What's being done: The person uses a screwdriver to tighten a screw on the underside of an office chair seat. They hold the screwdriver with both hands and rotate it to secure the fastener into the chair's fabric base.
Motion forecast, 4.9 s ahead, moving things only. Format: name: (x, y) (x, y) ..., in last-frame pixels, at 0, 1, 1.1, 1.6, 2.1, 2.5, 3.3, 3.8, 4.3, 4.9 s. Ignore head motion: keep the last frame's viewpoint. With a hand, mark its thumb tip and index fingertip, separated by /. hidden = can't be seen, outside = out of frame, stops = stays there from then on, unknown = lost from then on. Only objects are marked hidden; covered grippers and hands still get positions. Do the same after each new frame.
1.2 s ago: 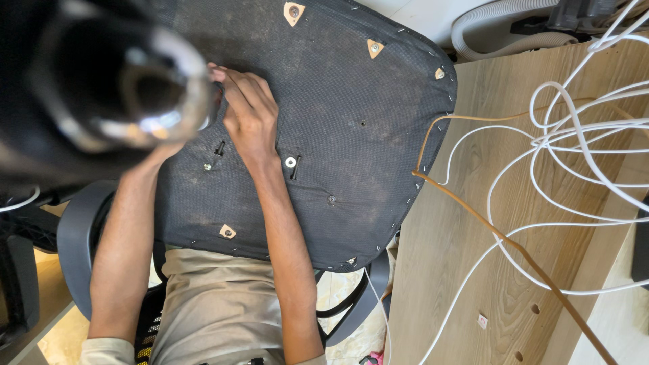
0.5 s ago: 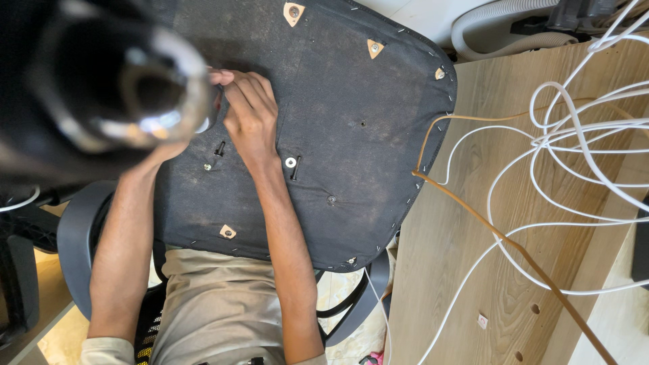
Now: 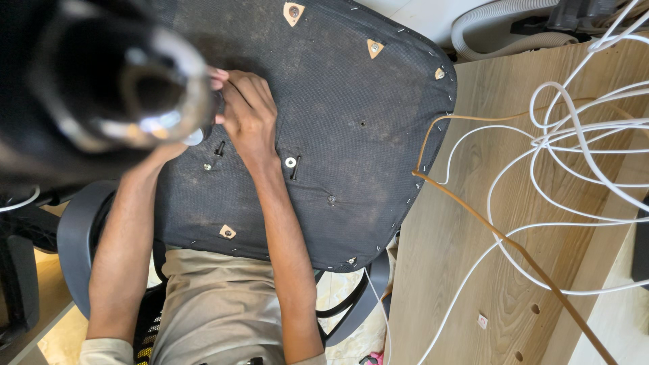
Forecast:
screwdriver with dark handle and silver cap: (206, 125) (211, 116) (216, 100) (205, 128) (216, 100) hidden hidden hidden hidden (208, 121)
right hand: (225, 87)/(219, 77) (235, 89)/(220, 80) (234, 91)/(218, 75) (233, 93)/(220, 81) (230, 89)/(217, 77) (233, 89)/(217, 72) (239, 95)/(219, 75) (230, 85)/(219, 73) (239, 89)/(221, 73) (235, 88)/(226, 81)

